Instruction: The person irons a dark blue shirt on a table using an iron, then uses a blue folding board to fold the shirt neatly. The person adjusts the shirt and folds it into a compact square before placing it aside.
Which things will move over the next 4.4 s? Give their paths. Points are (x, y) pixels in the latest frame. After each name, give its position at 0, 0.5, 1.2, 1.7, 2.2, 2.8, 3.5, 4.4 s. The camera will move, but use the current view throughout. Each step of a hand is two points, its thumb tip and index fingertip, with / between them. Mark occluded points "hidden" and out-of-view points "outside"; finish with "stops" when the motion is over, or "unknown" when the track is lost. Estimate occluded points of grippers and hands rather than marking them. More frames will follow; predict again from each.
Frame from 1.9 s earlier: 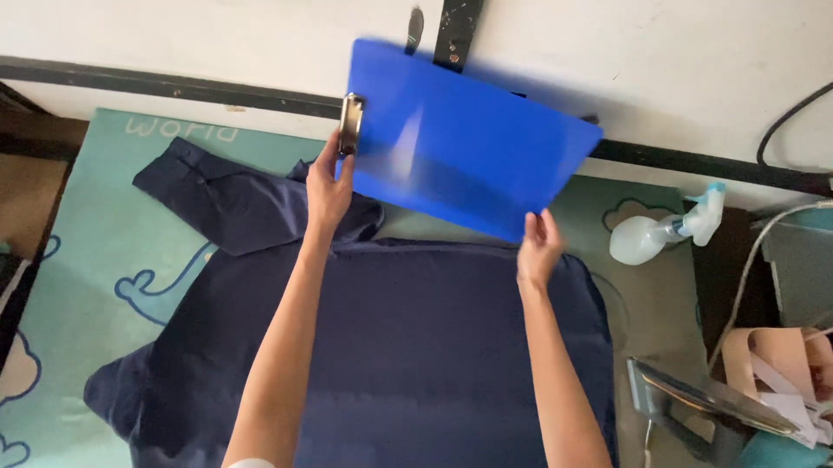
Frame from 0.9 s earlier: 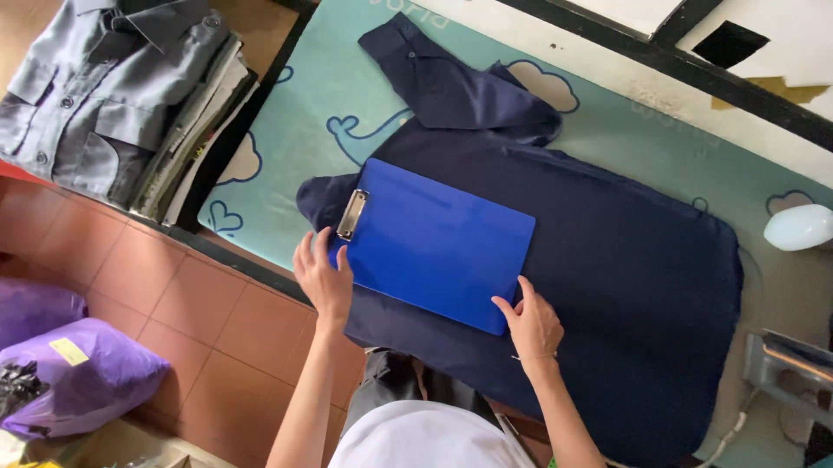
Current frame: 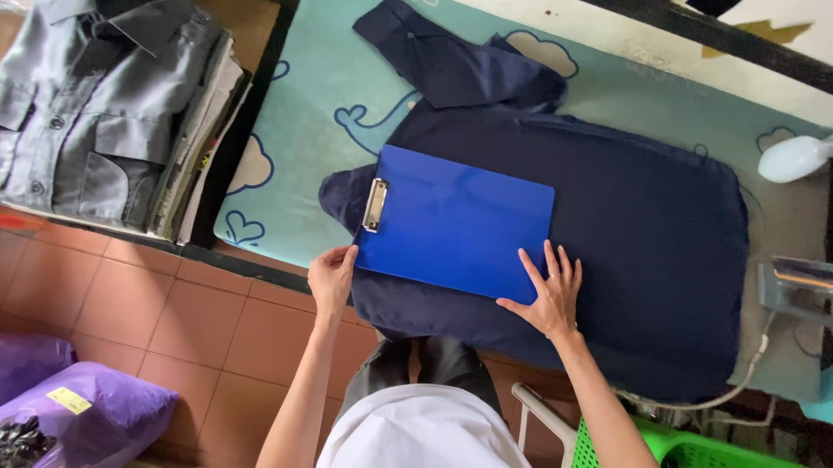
blue clipboard: (454, 222) (447, 213) (430, 190) stops
dark blue shirt: (540, 241) (537, 239) (541, 263) (548, 269) (552, 269) (527, 215) (523, 217) (534, 226)
left hand: (355, 247)/(353, 251) (373, 285)/(362, 289) (401, 411)/(392, 411) (401, 421)/(396, 422) (409, 404)/(404, 401) (426, 197)/(419, 203) (540, 279)/(556, 253) (408, 313)/(401, 305)
right hand: (496, 300)/(522, 250) (498, 301)/(526, 252) (500, 397)/(521, 369) (527, 326)/(536, 300) (525, 388)/(539, 368) (705, 313)/(697, 295) (557, 272)/(564, 246) (698, 295)/(710, 279)

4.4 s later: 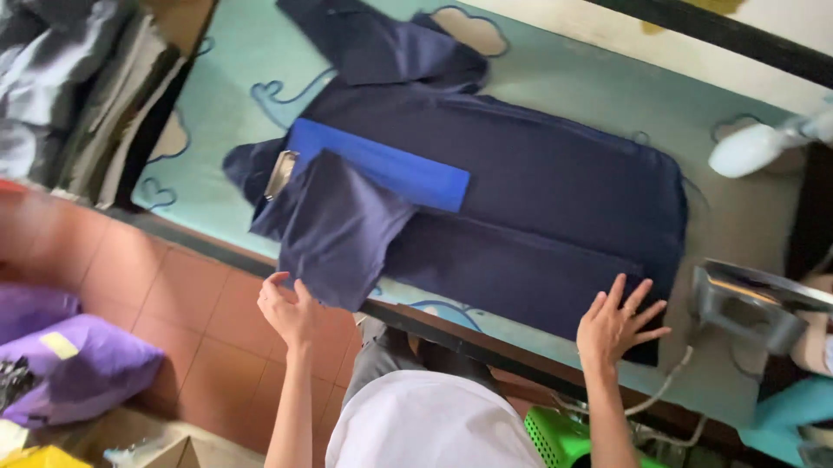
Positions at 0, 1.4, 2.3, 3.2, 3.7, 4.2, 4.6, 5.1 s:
dark blue shirt: (469, 214) (427, 195) (447, 192) (443, 197) (447, 196) (451, 201) (461, 198) (460, 196)
left hand: (299, 288)/(288, 279) (348, 136)/(366, 142) (358, 186)/(331, 153) (286, 188)/(302, 190) (275, 216)/(294, 218) (392, 245)/(401, 209) (325, 112)/(309, 91) (341, 64)/(310, 61)
right hand: (604, 295)/(621, 279) (353, 199)/(390, 175) outside (618, 273)/(655, 261) (612, 324)/(647, 328) (562, 263)/(587, 246) (603, 162)/(599, 144) (627, 176)/(620, 166)

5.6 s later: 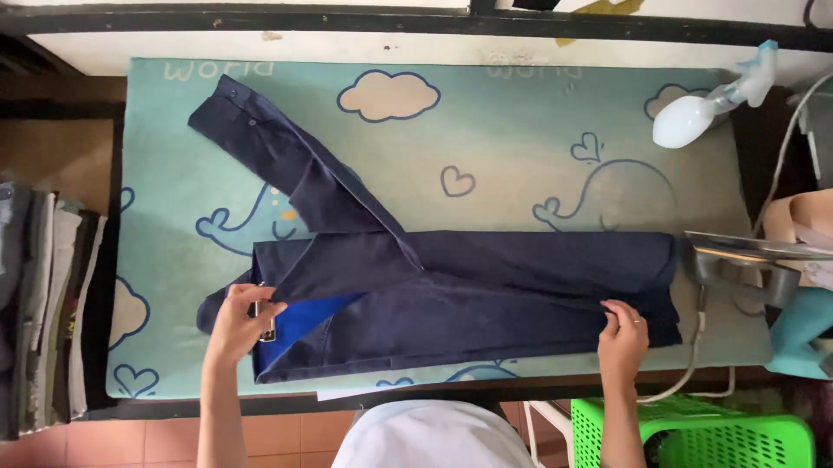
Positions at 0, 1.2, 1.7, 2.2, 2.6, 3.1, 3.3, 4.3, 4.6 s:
dark blue shirt: (456, 296) (425, 294) (439, 301) (438, 311) (442, 310) (448, 299) (442, 296) (460, 299) (464, 297)
left hand: (285, 311)/(275, 296) (311, 314)/(302, 305) (313, 307)/(301, 299) (300, 313)/(293, 304) (277, 315)/(295, 289) (313, 267)/(301, 260) (309, 265)/(292, 251) (323, 248)/(294, 232) (279, 314)/(254, 313)
right hand: (612, 310)/(603, 304) (233, 117)/(248, 119) (352, 282)/(367, 239) outside/(543, 451) outside/(675, 447) (676, 278)/(663, 271) (654, 280)/(653, 285) (600, 258)/(622, 233) (541, 295)/(539, 286)

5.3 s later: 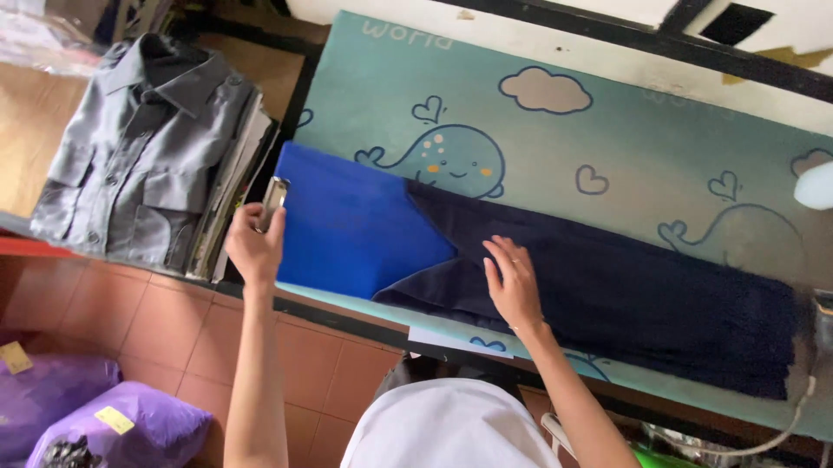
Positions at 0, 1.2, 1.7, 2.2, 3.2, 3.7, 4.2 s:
blue clipboard: (362, 227) (477, 260) (466, 254) (495, 255) (624, 301) (669, 304) (611, 293)
dark blue shirt: (573, 292) (567, 285) (567, 285) (567, 285) (481, 253) (500, 269) (491, 264)
left hand: (283, 210)/(260, 210) (397, 249)/(381, 242) (392, 247)/(375, 241) (456, 222)/(435, 247) (737, 336)/(719, 337) (645, 300)/(629, 274) (568, 266)/(552, 257)
right hand: (486, 259)/(483, 241) (540, 301)/(569, 290) (526, 311)/(553, 293) (548, 309)/(551, 296) (761, 354)/(744, 362) (770, 340)/(783, 332) (702, 335)/(739, 317)

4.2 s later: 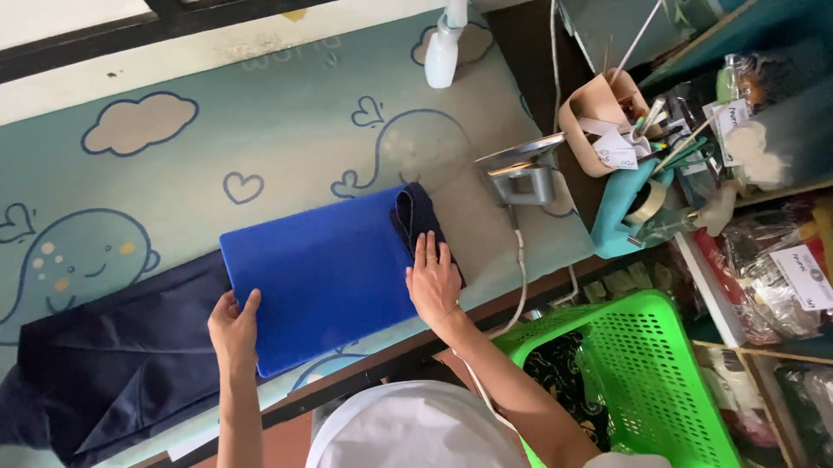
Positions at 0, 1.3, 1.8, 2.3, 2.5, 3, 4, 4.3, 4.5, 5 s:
blue clipboard: (328, 281) (351, 267) (347, 272) (348, 270) (267, 303) outside outside outside outside outside
dark blue shirt: (195, 338) (192, 337) (201, 338) (203, 332) (164, 353) (125, 353) (124, 360) (124, 360) (161, 348) (133, 351)
left hand: (262, 290)/(251, 289) (263, 288)/(257, 285) (291, 297)/(258, 281) (288, 302)/(265, 281) (272, 307)/(259, 282) outside (59, 373)/(17, 352) (46, 362)/outside (75, 374)/(28, 350) (27, 394)/(6, 380)
right hand: (411, 268)/(422, 236) (417, 330)/(428, 305) (425, 231)/(442, 221) (414, 235)/(422, 217) (326, 255)/(348, 232) outside (94, 368)/(69, 346) (165, 309)/(163, 281) (232, 286)/(269, 261) (186, 300)/(203, 280)

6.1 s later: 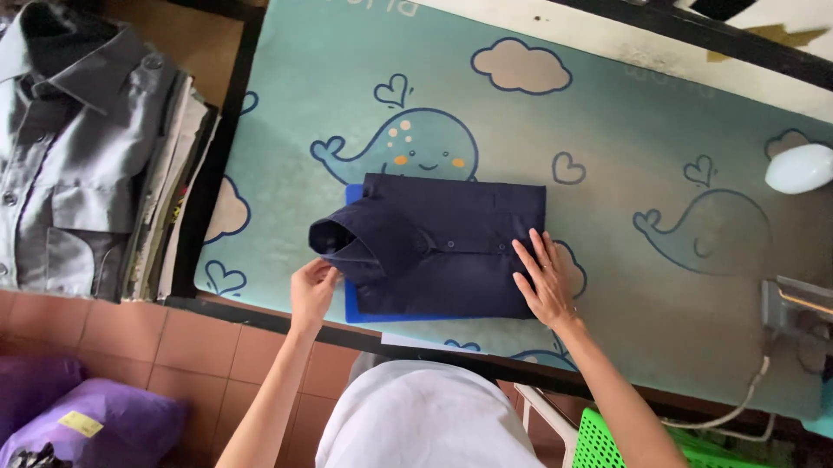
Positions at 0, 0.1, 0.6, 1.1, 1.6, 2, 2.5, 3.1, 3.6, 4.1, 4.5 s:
blue clipboard: (371, 266) (370, 269) (268, 181) (422, 37) (553, 26) (564, 28) stops
dark blue shirt: (442, 247) (442, 247) (442, 247) (442, 247) (442, 247) (442, 247) (441, 250) (454, 235) stops
left hand: (341, 264)/(345, 262) (350, 269)/(349, 263) (149, 205)/(156, 200) (279, 62)/(286, 58) (456, 4)/outside (424, 79)/(430, 54) (379, 286)/(356, 286) (409, 161)/(418, 132) (446, 210)/(422, 185) (468, 121)/(444, 131) (415, 159)/(414, 136)
right hand: (516, 272)/(514, 242) (516, 273)/(513, 244) (523, 269)/(517, 245) (562, 140)/(593, 105) (631, 72)/(643, 61) (620, 114)/(633, 107) (529, 204)/(547, 219) (499, 321)/(513, 347) (473, 212)/(495, 182) (480, 113)/(479, 123) (506, 153)/(522, 149)

